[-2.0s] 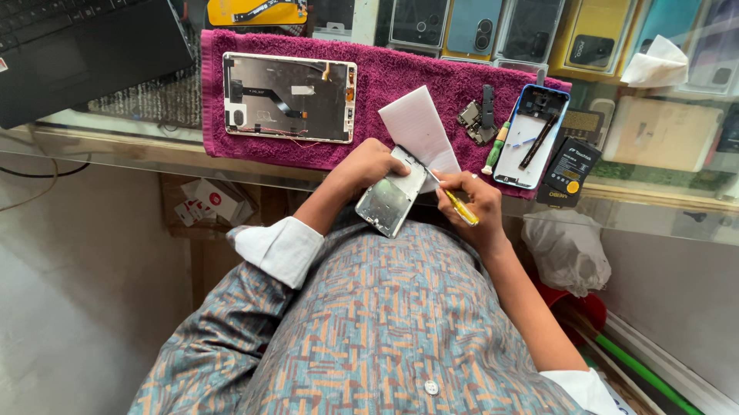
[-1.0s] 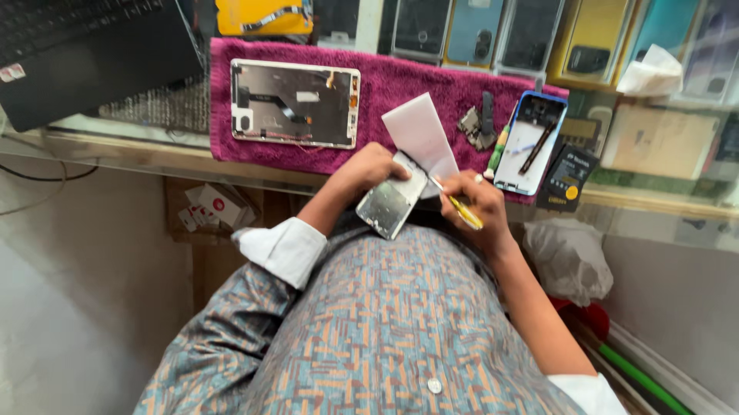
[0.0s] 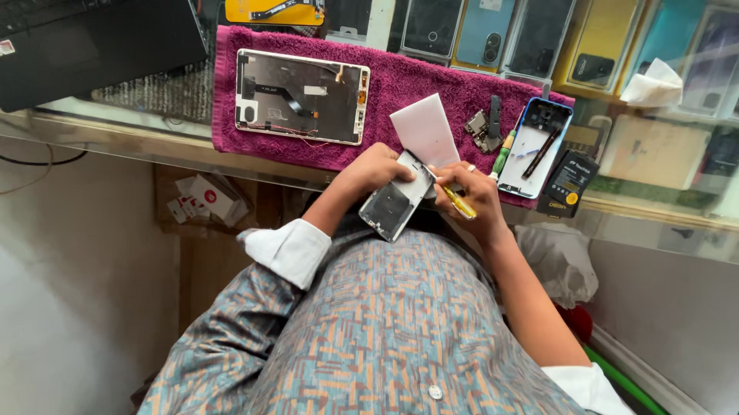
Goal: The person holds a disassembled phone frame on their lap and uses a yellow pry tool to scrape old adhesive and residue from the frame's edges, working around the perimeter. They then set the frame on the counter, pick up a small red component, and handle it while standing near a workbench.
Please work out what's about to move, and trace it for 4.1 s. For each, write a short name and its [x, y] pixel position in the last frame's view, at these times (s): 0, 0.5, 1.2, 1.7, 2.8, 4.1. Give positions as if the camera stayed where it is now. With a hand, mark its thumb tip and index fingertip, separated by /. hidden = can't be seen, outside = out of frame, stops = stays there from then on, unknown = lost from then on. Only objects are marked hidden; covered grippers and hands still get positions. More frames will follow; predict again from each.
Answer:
disassembled phone frame: [396, 197] [392, 200] [392, 198] [393, 199] [395, 197] [385, 237]
yellow-handled screwdriver: [453, 197] [440, 183] [442, 185] [449, 188] [449, 191] [442, 143]
left hand: [410, 176]/[405, 179] [412, 178]/[410, 179] [410, 178]/[411, 178] [411, 178]/[407, 179] [412, 177]/[410, 178] [411, 208]/[412, 212]
right hand: [431, 181]/[437, 177] [425, 178]/[430, 170] [424, 183]/[433, 173] [428, 180]/[435, 173] [428, 171]/[435, 166] [413, 166]/[418, 171]

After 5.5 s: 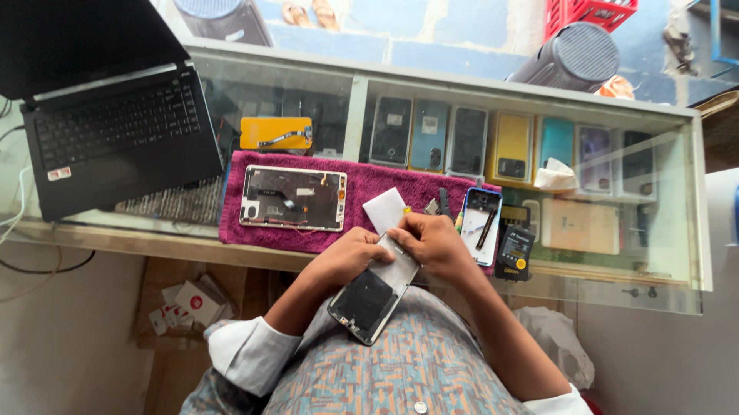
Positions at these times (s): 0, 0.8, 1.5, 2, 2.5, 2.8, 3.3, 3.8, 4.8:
disassembled phone frame: [375, 288] [376, 289] [379, 283] [377, 280] [388, 230] [381, 214] [361, 232] [366, 243] [391, 222]
yellow-handled screwdriver: [408, 212] [407, 216] [410, 214] [416, 209] [413, 213] [412, 216] [410, 219] [424, 213] [460, 256]
left hand: [390, 255]/[393, 263] [390, 252]/[381, 259] [397, 248]/[386, 256] [396, 217]/[378, 257] [315, 199]/[382, 217] [363, 224]/[390, 206] [371, 231]/[373, 216] [374, 242]/[377, 231] [391, 218]/[388, 222]
right hand: [393, 232]/[401, 239] [404, 238]/[406, 231] [421, 229]/[414, 223] [412, 225]/[403, 232] [439, 217]/[426, 215] [429, 226]/[414, 222] [409, 227]/[416, 220] [424, 221]/[425, 211] [448, 245]/[446, 238]

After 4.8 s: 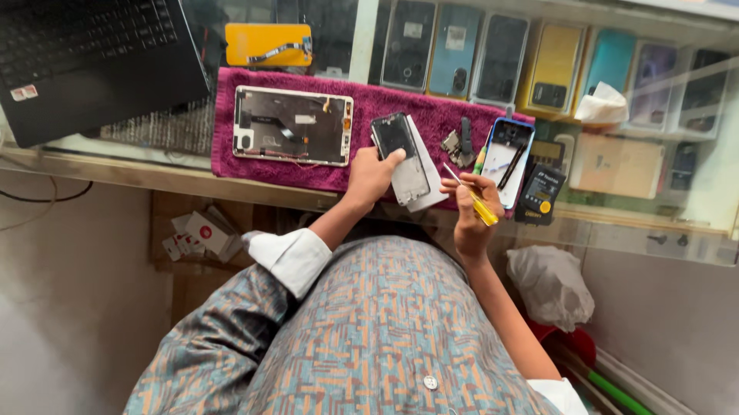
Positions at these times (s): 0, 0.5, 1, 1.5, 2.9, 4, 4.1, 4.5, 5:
yellow-handled screwdriver: [476, 201] [447, 215] [447, 223] [444, 222] [438, 210] [437, 203] stops
left hand: [401, 153]/[397, 158] [411, 160]/[402, 156] [415, 155]/[409, 148] [415, 153]/[407, 139] [415, 152]/[402, 139] [411, 154]/[403, 144] stops
right hand: [463, 187]/[462, 179] [437, 201]/[441, 194] [437, 206]/[445, 203] [435, 205]/[443, 203] [427, 193]/[432, 191] [427, 187]/[432, 183] stops

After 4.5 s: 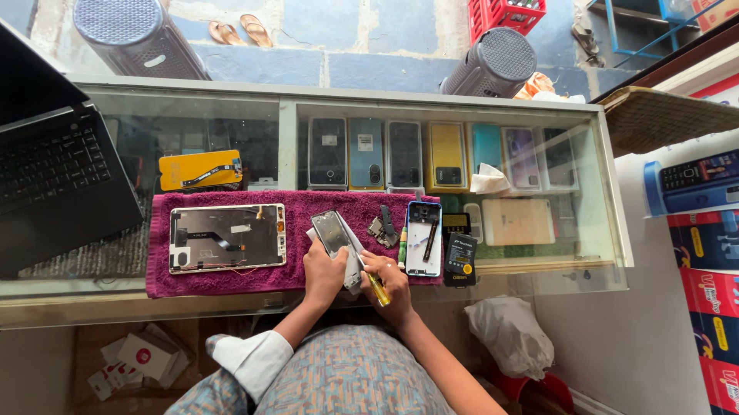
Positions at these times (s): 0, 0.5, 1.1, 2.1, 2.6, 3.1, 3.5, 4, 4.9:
yellow-handled screwdriver: [375, 285] [373, 287] [373, 287] [371, 283] [369, 267] [370, 265] [367, 259] [360, 241] [355, 238]
right hand: [363, 273]/[366, 268] [361, 274]/[365, 269] [361, 273]/[365, 268] [358, 268]/[362, 263] [354, 257]/[357, 251] [351, 250]/[356, 244] [350, 246]/[354, 241] [344, 234]/[350, 230] [341, 232]/[347, 231]

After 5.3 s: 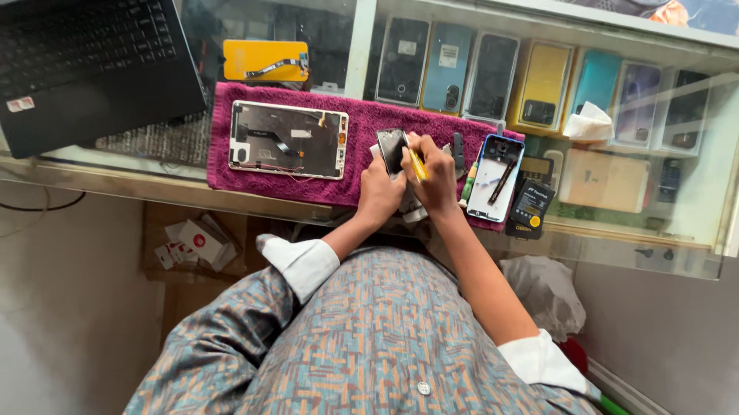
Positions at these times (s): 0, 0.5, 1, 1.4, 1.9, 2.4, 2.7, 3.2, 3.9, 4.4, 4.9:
disassembled phone frame: [396, 171] [396, 169] [381, 179] [403, 233] [454, 209] [572, 271] [572, 358] outside outside outside [394, 389]
yellow-handled screwdriver: [416, 161] [419, 163] [424, 135] [420, 140] stops
left hand: [406, 167]/[394, 154] [406, 170]/[395, 156] [389, 181]/[386, 164] [409, 243]/[411, 213] [464, 225]/[459, 201] [583, 275]/[574, 246] [587, 356]/[592, 319] outside outside outside [403, 376]/[431, 337]
right hand: [406, 151]/[413, 151] [405, 149]/[414, 144] [414, 140]/[430, 149] [475, 146]/[454, 152] [534, 147]/[530, 152] [677, 182]/[658, 191] outside/[691, 308] outside outside outside [472, 291]/[463, 298]

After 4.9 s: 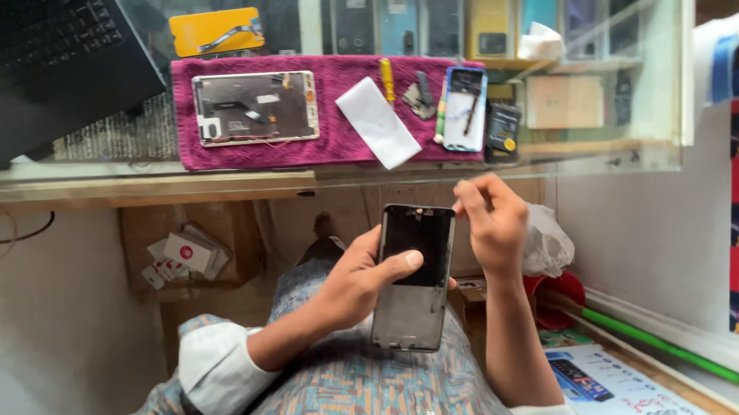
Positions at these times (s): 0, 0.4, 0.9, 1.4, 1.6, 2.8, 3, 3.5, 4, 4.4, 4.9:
disassembled phone frame: [412, 278] [374, 204] [430, 174] [404, 144] [397, 144] [395, 145] [395, 140] [398, 144] [399, 143] [399, 146] [404, 149]
yellow-handled screwdriver: [388, 85] [388, 85] [429, 38] [564, 78] [513, 123] [508, 131] [510, 120] [518, 123] [521, 124] [521, 123] [530, 124]
left hand: [419, 258]/[437, 227] [369, 176]/[387, 135] [420, 138]/[430, 100] [404, 107]/[428, 91] [399, 108]/[424, 91] [397, 108]/[424, 92] [398, 101]/[425, 86] [401, 103]/[429, 88] [403, 105]/[430, 90] [404, 108]/[431, 92] [409, 111]/[436, 96]
right hand: [467, 186]/[460, 198] [383, 102]/[394, 83] [427, 42]/[418, 47] [554, 43]/[502, 64] [487, 83]/[480, 71] [453, 92]/[458, 85] [452, 76]/[457, 71] [461, 76]/[467, 71] [463, 75]/[469, 73] [461, 77]/[467, 75] [468, 76]/[475, 74]

